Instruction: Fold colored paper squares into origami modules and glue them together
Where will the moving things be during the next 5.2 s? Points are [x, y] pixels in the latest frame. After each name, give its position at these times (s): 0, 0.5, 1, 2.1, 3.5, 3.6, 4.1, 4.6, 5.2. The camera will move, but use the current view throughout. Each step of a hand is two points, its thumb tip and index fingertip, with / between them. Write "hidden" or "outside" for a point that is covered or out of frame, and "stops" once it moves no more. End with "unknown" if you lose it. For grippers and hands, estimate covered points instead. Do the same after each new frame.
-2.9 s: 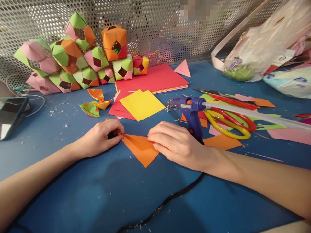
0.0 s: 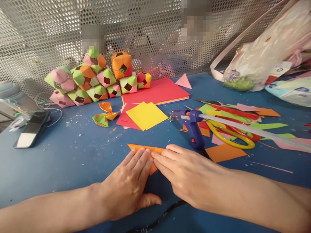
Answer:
orange paper square: [151, 155] [148, 157] [150, 157] [149, 154] [146, 148] [147, 147] [145, 157] [138, 160] [149, 154]
left hand: [164, 208]/[157, 162] [145, 175]/[139, 150] [153, 177]/[149, 154] [144, 162]/[133, 154] [133, 139]/[132, 139] [133, 139]/[133, 141] [126, 138]/[132, 139] [125, 139]/[132, 139] [129, 142]/[133, 144]

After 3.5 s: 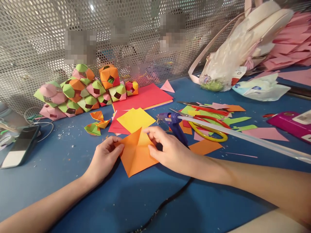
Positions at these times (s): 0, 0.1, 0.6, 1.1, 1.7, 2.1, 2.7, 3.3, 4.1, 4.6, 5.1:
orange paper square: [137, 153] [138, 151] [136, 161] [130, 165] [141, 158] [138, 162] stops
left hand: [124, 145]/[124, 146] [124, 145]/[125, 147] [119, 145]/[124, 145] [117, 146]/[124, 145] [122, 149]/[125, 150] [122, 149]/[125, 151] [129, 176]/[132, 175] [129, 181]/[136, 182] [129, 182]/[134, 183] [130, 184]/[139, 183] [140, 192]/[132, 191]
right hand: [151, 146]/[143, 134] [149, 145]/[144, 127] [149, 154]/[138, 155] [146, 167]/[133, 167] [151, 147]/[138, 150] [147, 162]/[143, 165] [147, 162]/[142, 164] [147, 170]/[145, 174] [147, 172]/[145, 175] [146, 172]/[146, 175] [155, 166]/[155, 173]

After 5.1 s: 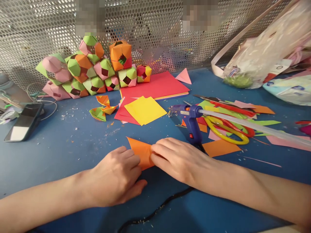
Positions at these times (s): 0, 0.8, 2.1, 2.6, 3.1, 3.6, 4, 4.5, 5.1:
orange paper square: [143, 153] [150, 154] [142, 155] [146, 157] [145, 153] [144, 149] [141, 149] [145, 149] [148, 146]
left hand: [144, 182]/[135, 180] [155, 191]/[142, 177] [165, 224]/[143, 190] [164, 224]/[142, 188] [161, 213]/[140, 187] [152, 183]/[151, 157] [141, 164]/[142, 143] [142, 164]/[140, 147] [137, 147]/[142, 137]
right hand: [162, 158]/[161, 165] [188, 158]/[183, 166] [155, 185]/[137, 144] [135, 162]/[123, 137] [183, 197]/[159, 153] [150, 168]/[151, 158] [146, 167]/[145, 149] [149, 163]/[147, 144] [160, 153]/[162, 149]

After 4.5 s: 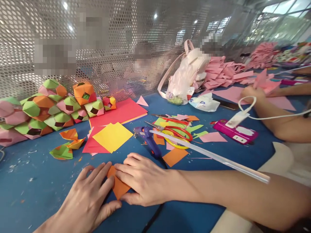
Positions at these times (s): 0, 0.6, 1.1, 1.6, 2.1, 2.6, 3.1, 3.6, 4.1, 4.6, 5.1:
orange paper square: [118, 183] [120, 178] [122, 163] [118, 170] [121, 176] [124, 178] [127, 183] [127, 191] [127, 193] [129, 191] [124, 185]
left hand: [117, 202]/[114, 181] [110, 183]/[113, 170] [106, 176]/[108, 173] [109, 173]/[112, 171] [110, 176]/[106, 174] [110, 174]/[107, 174] [107, 178]/[111, 177] [109, 184]/[121, 178] [113, 187]/[123, 183] [111, 187]/[118, 183] [112, 182]/[114, 171]
right hand: [121, 199]/[119, 176] [130, 183]/[135, 177] [130, 168]/[124, 158] [132, 170]/[123, 159] [131, 168]/[128, 145] [131, 169]/[127, 141] [136, 170]/[120, 163] [139, 178]/[121, 176] [135, 178]/[124, 182] [142, 176]/[144, 185] [136, 167]/[128, 163]

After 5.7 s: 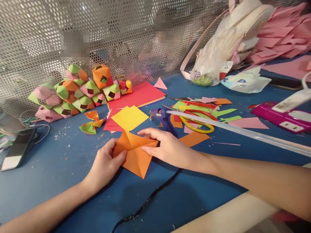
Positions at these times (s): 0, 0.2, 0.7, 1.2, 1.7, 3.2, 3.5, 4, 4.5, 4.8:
orange paper square: [135, 152] [136, 152] [137, 152] [134, 163] [133, 164] [134, 153] [134, 153] [133, 154] [134, 152] [136, 150]
left hand: [126, 150]/[127, 145] [127, 149]/[126, 142] [126, 148]/[122, 144] [122, 154]/[131, 147] [128, 156]/[134, 151] [131, 155]/[131, 141] [131, 155]/[130, 143] [130, 150]/[129, 139] [124, 146]/[120, 145] [127, 150]/[124, 144]
right hand: [144, 147]/[138, 135] [145, 146]/[139, 132] [147, 146]/[137, 127] [145, 155]/[130, 143] [148, 156]/[133, 149] [140, 148]/[141, 142] [140, 146]/[143, 145] [141, 146]/[136, 141] [143, 145]/[136, 134] [143, 143]/[136, 133]

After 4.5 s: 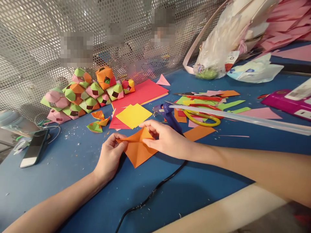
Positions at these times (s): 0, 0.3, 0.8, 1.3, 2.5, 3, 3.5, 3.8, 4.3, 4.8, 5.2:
orange paper square: [138, 147] [140, 146] [143, 148] [143, 150] [141, 151] [145, 161] [140, 157] [141, 157] [141, 156] stops
left hand: [129, 142]/[125, 141] [132, 145]/[129, 140] [134, 146]/[135, 145] [136, 145]/[135, 144] [133, 146]/[133, 143] [142, 150]/[144, 151] [140, 148]/[141, 148] [140, 147]/[141, 146] [137, 144]/[141, 148] [137, 143]/[137, 150] [137, 144]/[140, 145]
right hand: [146, 140]/[140, 130] [147, 138]/[140, 129] [147, 138]/[140, 129] [150, 139]/[140, 132] [145, 137]/[142, 129] [142, 145]/[145, 144] [141, 148]/[142, 144] [142, 142]/[143, 143] [141, 143]/[141, 144] [140, 142]/[142, 142] [143, 141]/[140, 144]

